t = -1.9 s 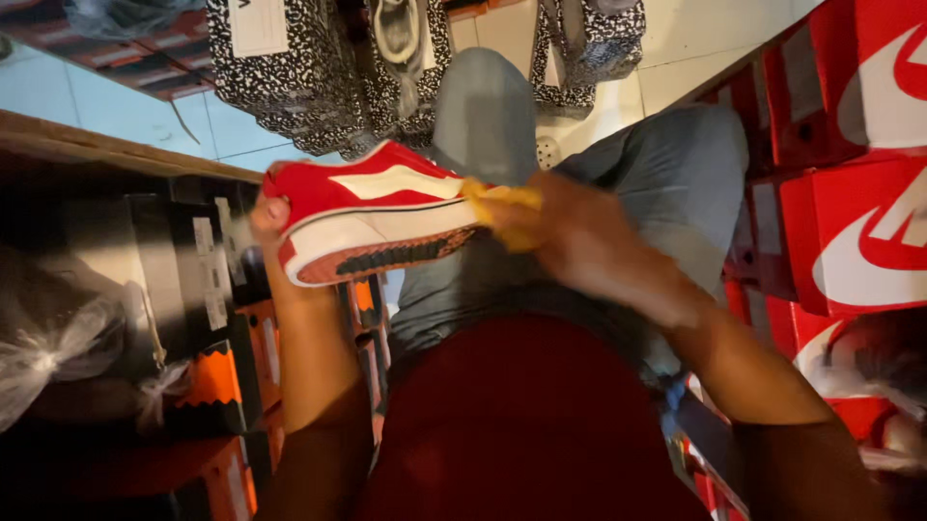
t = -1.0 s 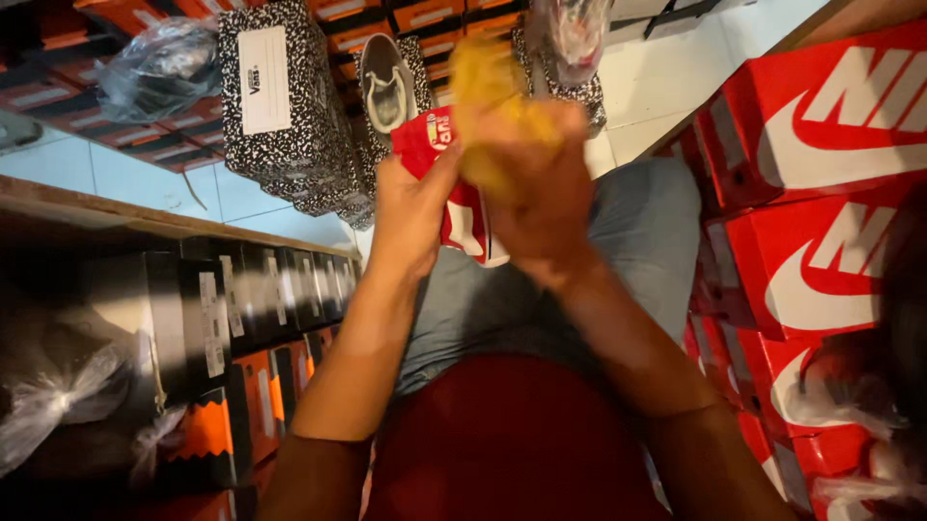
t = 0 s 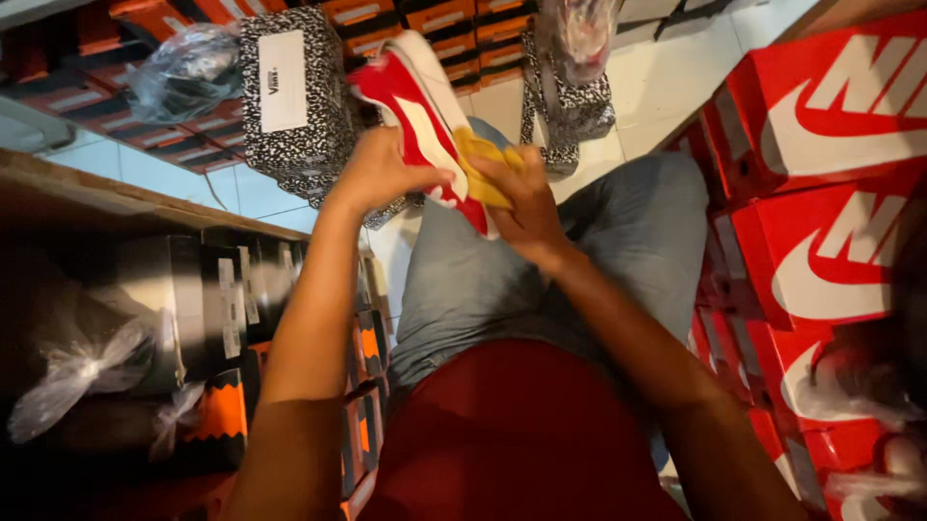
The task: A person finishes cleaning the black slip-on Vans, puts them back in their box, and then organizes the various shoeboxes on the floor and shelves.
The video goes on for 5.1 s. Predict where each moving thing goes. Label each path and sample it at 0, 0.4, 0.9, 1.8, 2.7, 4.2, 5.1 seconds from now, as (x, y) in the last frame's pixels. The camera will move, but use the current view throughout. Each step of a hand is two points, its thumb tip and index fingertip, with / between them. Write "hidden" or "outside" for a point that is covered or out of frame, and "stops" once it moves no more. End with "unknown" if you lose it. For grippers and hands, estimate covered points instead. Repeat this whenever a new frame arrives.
red and white sneaker: (423, 133) (401, 174) (390, 182) (395, 197) (505, 203) (571, 151) (627, 166)
yellow cloth: (485, 166) (465, 173) (463, 174) (483, 152) (630, 77) (880, 60) (884, 87)
left hand: (457, 192)/(436, 173) (430, 184)/(413, 177) (423, 197)/(410, 193) (413, 223)/(388, 204) (497, 225)/(492, 217) (511, 179)/(532, 175) (541, 220)/(557, 210)
right hand: (494, 203)/(479, 168) (479, 202)/(456, 186) (464, 214)/(449, 186) (495, 180)/(478, 161) (626, 103)/(647, 81) (807, 98)/(902, 33) (718, 126)/(755, 101)

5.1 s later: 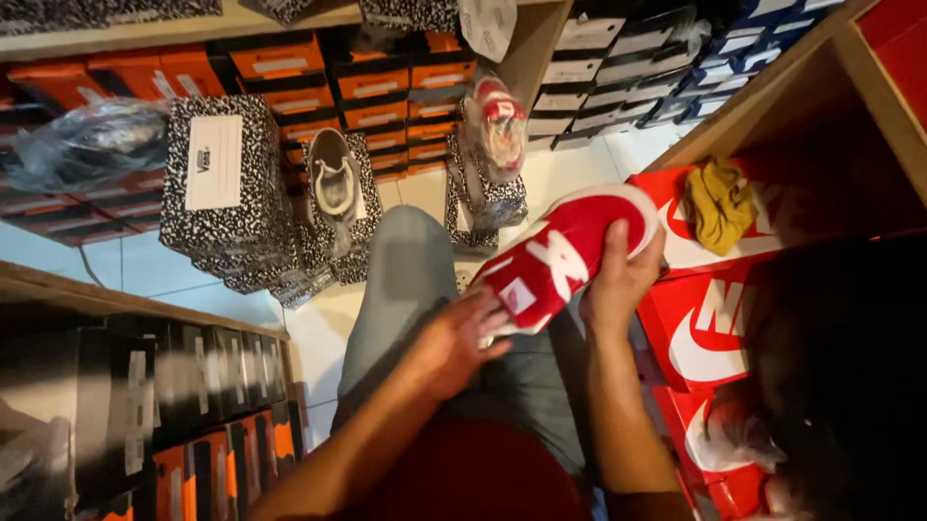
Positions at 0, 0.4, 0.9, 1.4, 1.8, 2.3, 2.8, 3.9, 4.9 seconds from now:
red and white sneaker: (558, 260) (572, 251) (557, 322) (477, 217) (451, 215) (474, 192) (459, 200) (533, 291) (482, 251)
left hand: (489, 304)/(500, 295) (425, 320)/(443, 321) (503, 359)/(531, 343) (471, 298)/(453, 266) (417, 294)/(419, 270) (421, 251)/(456, 235) (396, 254)/(440, 260) (510, 305)/(520, 276) unknown
right hand: (623, 234)/(645, 217) (665, 229)/(671, 212) (627, 211)/(603, 223) (543, 263)/(510, 245) (552, 202)/(542, 169) (621, 97)/(613, 77) (522, 53)/(502, 30) (565, 226)/(571, 211) outside/(453, 25)

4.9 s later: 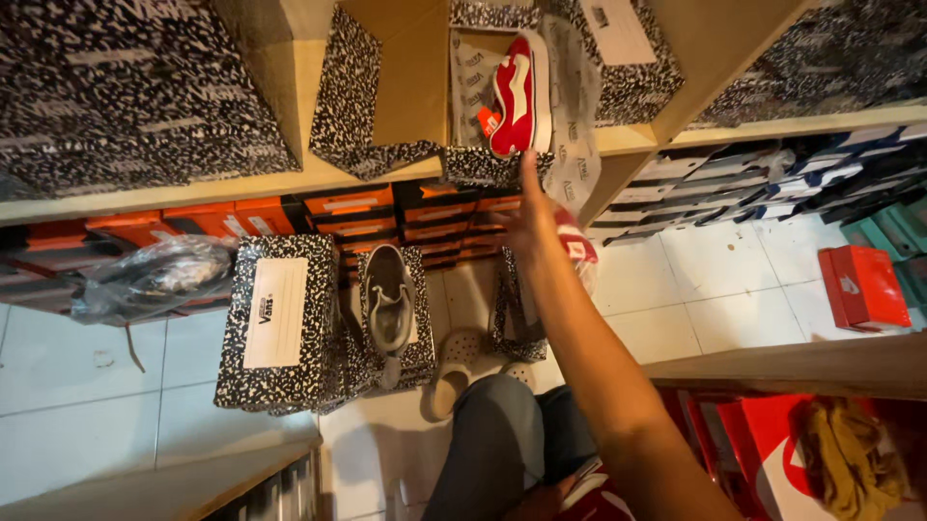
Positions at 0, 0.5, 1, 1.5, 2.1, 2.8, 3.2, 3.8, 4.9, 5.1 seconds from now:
red and white sneaker: (583, 511) (553, 496) outside outside outside outside outside outside outside outside
red and white sneaker with orange tag: (519, 95) (529, 119) (599, 324) outside outside outside stops
black and white speckled Vans shoebox: (446, 94) (459, 130) (487, 314) outside outside outside stops
white Vans-printed tissue paper: (574, 116) (595, 120) (675, 320) outside outside stops
right hand: (535, 150)/(546, 195) (540, 177)/(535, 180) (627, 421)/(623, 429) outside outside outside outside outside outside outside

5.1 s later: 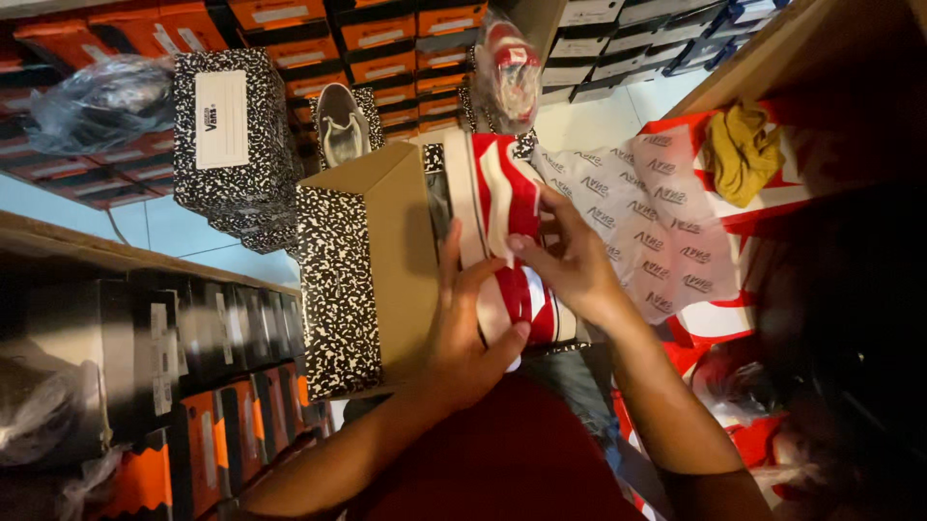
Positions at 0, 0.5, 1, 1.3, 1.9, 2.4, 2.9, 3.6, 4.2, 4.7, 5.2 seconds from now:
red and white sneaker: (490, 232) (460, 229) (463, 231) (460, 219) (466, 221) (465, 235) (475, 235) (471, 280) (479, 279) (478, 259) (482, 221)
red and white sneaker with orange tag: (547, 297) (547, 297) (540, 235) (530, 237) (536, 264) (541, 273) stops
white Vans-printed tissue paper: (645, 224) (645, 224) (645, 224) (645, 224) (645, 224) (645, 224) (645, 224) (645, 224) (645, 224) (645, 224) (659, 251)
left hand: (528, 338)/(505, 274) (495, 322)/(483, 272) (477, 321)/(462, 274) (474, 316)/(465, 273) (492, 343)/(494, 272) (495, 328)/(479, 263) (508, 344)/(484, 264) (515, 270)/(480, 204) (518, 273)/(487, 214) (508, 282)/(502, 225) (551, 329)/(558, 272)
right hand: (514, 249)/(538, 195) (522, 228)/(518, 171) (489, 279)/(499, 178) (509, 267)/(505, 196) (501, 267)/(493, 177) (432, 192)/(449, 175) (466, 171)/(469, 181) (443, 167)/(454, 179) (446, 176)/(446, 172) (640, 174)/(663, 157) (669, 271)/(670, 265)

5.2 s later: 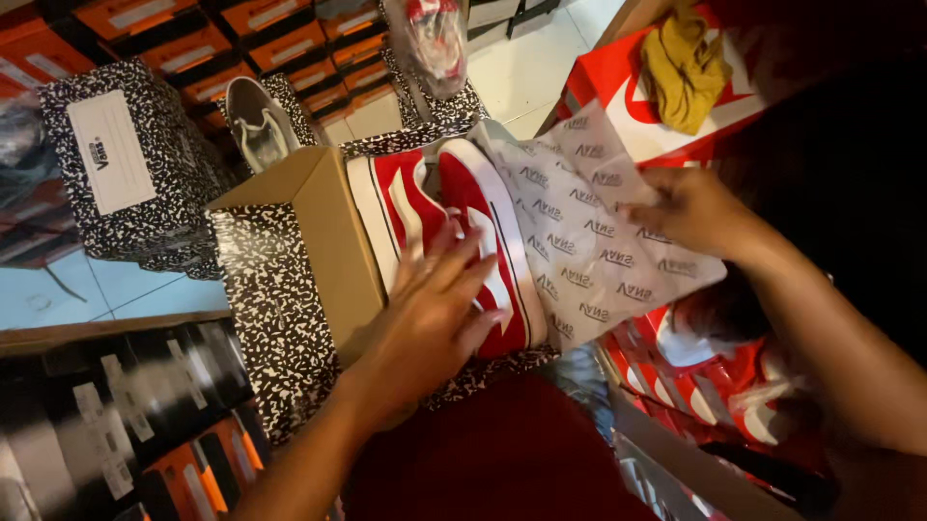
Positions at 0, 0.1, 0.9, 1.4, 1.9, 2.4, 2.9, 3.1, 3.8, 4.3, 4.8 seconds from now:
white Vans-printed tissue paper: (594, 224) (605, 214) (412, 248) (404, 277) (381, 263) (395, 257) (391, 264) (409, 270) (411, 268) (383, 275) (400, 262)
left hand: (503, 325)/(499, 261) (522, 313)/(522, 252) (357, 304)/(346, 256) (354, 309)/(332, 257) (504, 332)/(456, 245) (493, 350)/(441, 254) (494, 349)/(440, 255) (494, 347)/(441, 254) (511, 376)/(441, 296) (305, 308)/(321, 302) (351, 302)/(384, 282)
right hand: (624, 222)/(626, 215) (628, 214)/(625, 206) (415, 367)/(388, 347) (386, 238)/(365, 193) (397, 186)/(362, 146) (472, 215)/(451, 168) (466, 233)/(446, 180) (433, 224)/(430, 162) (390, 223)/(364, 213) (416, 293)/(393, 281) (432, 344)/(408, 326)

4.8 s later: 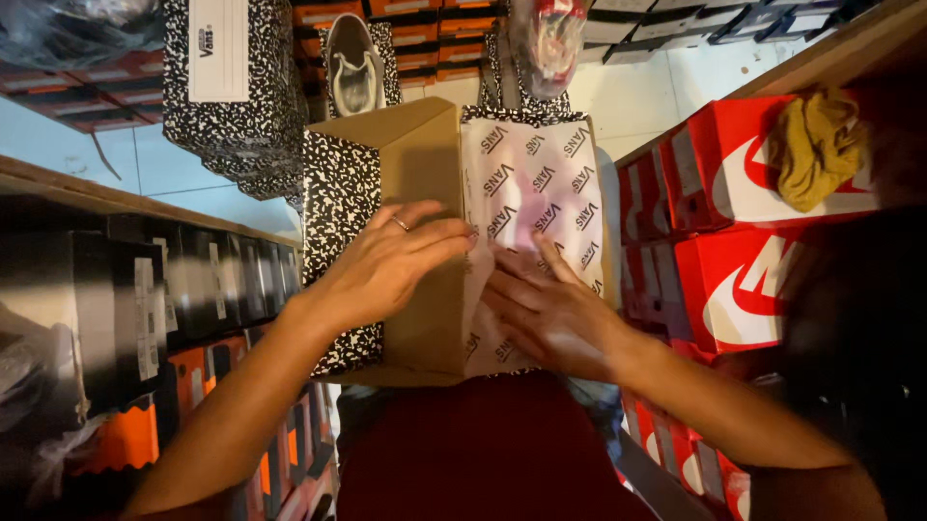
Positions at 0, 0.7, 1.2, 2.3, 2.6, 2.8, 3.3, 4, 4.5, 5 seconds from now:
left hand: (437, 262)/(472, 254) (439, 264)/(464, 249) (461, 197)/(470, 195) (452, 177)/(465, 180) (479, 187)/(459, 192) (468, 174)/(450, 178) (460, 193)/(444, 173) (460, 149)/(462, 124) (411, 106)/(446, 140) (403, 120)/(421, 143)
right hand: (497, 329)/(480, 304) (473, 335)/(475, 310) (480, 330)/(481, 304) (480, 342)/(482, 298) (477, 345)/(478, 296) (480, 352)/(469, 308) (487, 362)/(487, 359) (468, 353)/(476, 349) (490, 206)/(459, 210) (465, 210)/(428, 189)

